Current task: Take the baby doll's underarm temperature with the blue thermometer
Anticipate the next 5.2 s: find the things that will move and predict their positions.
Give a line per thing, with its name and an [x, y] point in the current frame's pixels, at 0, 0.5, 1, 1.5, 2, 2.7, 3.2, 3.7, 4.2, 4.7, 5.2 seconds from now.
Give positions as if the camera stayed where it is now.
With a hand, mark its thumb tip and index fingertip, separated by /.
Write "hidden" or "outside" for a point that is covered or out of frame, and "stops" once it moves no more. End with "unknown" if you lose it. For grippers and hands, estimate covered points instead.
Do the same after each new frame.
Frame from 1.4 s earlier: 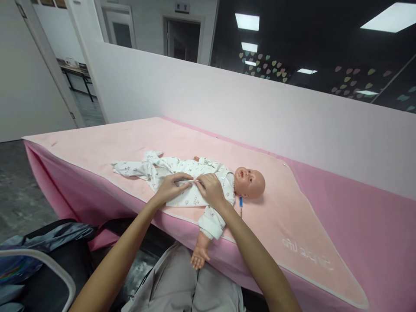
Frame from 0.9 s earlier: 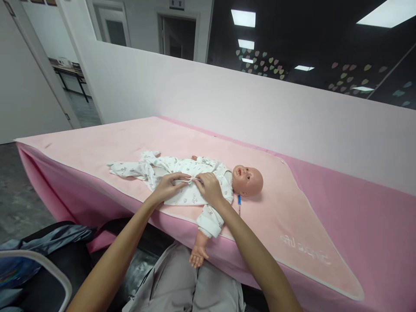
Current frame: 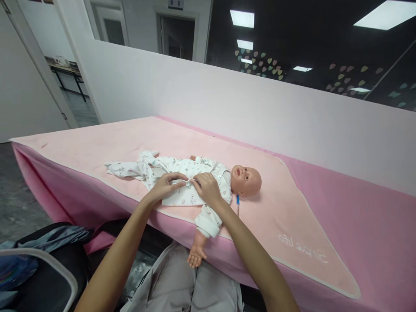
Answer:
blue-tipped thermometer: [238, 205] [238, 205] [238, 205] [238, 205] [238, 205] [242, 209] [247, 142] [249, 151] [249, 154] [248, 152] [251, 158]
right hand: [192, 181]/[193, 182] [191, 181]/[192, 182] [192, 181]/[193, 182] [191, 181]/[192, 182] [202, 182]/[194, 177] [254, 212]/[253, 217] [259, 135]/[261, 140] [259, 139]/[265, 145] [262, 144]/[267, 149] [261, 143]/[266, 148] [257, 146]/[263, 151]

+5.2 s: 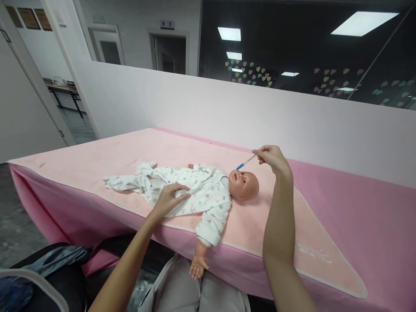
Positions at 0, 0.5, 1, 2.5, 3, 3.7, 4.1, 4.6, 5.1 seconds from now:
blue-tipped thermometer: [246, 162] [249, 139] [241, 141] [227, 158] [220, 162] [218, 159] [216, 165] [237, 154] [233, 157]
left hand: [190, 194]/[190, 191] [190, 194]/[190, 191] [190, 194]/[190, 191] [192, 179]/[193, 178] [211, 169]/[212, 165] [208, 166]/[211, 161] [207, 175]/[208, 164] [199, 186]/[201, 177] unknown
right hand: [251, 151]/[257, 155] [259, 136]/[263, 143] [253, 145]/[252, 140] [239, 148]/[235, 147] [233, 147]/[229, 148] [229, 146]/[227, 146] [227, 150]/[223, 150] [247, 147]/[245, 144] [243, 149]/[240, 147]

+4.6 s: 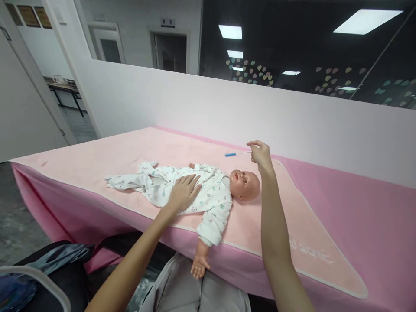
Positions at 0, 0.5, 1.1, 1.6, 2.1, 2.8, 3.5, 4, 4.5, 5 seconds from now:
blue-tipped thermometer: [238, 153] [235, 157] [228, 159] [224, 159] [225, 183] [235, 208] stops
right hand: [248, 147]/[247, 144] [244, 149]/[241, 147] [240, 151]/[234, 150] [238, 147]/[231, 146] [233, 165]/[233, 172] [238, 214]/[239, 223] [218, 184]/[212, 175] [217, 180]/[213, 176] [217, 179]/[216, 175] [218, 184]/[212, 178]

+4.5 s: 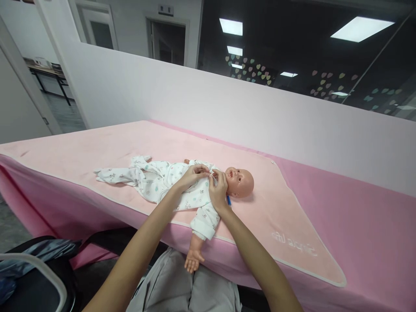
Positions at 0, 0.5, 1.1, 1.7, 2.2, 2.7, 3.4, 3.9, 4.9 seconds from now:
left hand: [210, 175]/[209, 172] [210, 175]/[207, 173] [210, 176]/[209, 173] [210, 175]/[209, 172] [207, 172]/[209, 175] [204, 180]/[204, 182] [198, 179]/[199, 181] [198, 180]/[200, 180] [183, 187]/[187, 187]
right hand: [212, 176]/[211, 171] [213, 180]/[207, 174] [215, 178]/[209, 174] [212, 178]/[205, 173] [216, 178]/[207, 173] [208, 179]/[204, 174] [199, 184]/[193, 178] [199, 181]/[198, 181] [203, 182]/[198, 182]

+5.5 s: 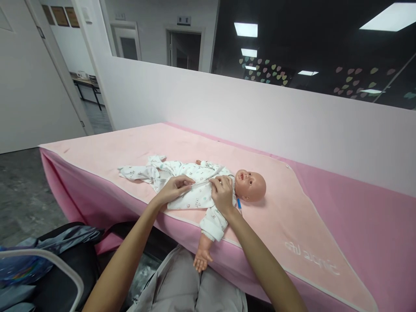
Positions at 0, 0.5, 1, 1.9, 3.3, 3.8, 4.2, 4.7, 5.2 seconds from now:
left hand: [193, 187]/[196, 184] [194, 191]/[198, 190] [193, 188]/[193, 188] [217, 174]/[215, 177] [210, 166]/[214, 159] [208, 169]/[208, 167] stops
right hand: [215, 182]/[209, 182] [215, 183]/[209, 182] [216, 183]/[209, 182] [248, 229]/[246, 230] [224, 176]/[220, 178] [249, 172]/[247, 171] unknown

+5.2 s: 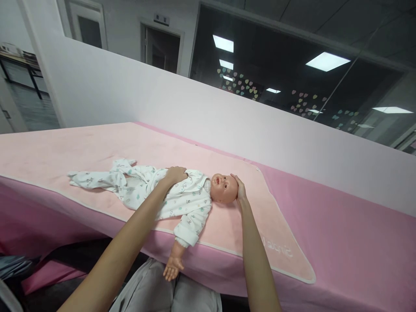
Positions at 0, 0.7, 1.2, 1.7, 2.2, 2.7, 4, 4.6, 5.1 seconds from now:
right hand: [235, 175]/[228, 177] [238, 175]/[232, 174] [237, 175]/[232, 177] [241, 175]/[238, 175] [238, 175]/[232, 178] unknown

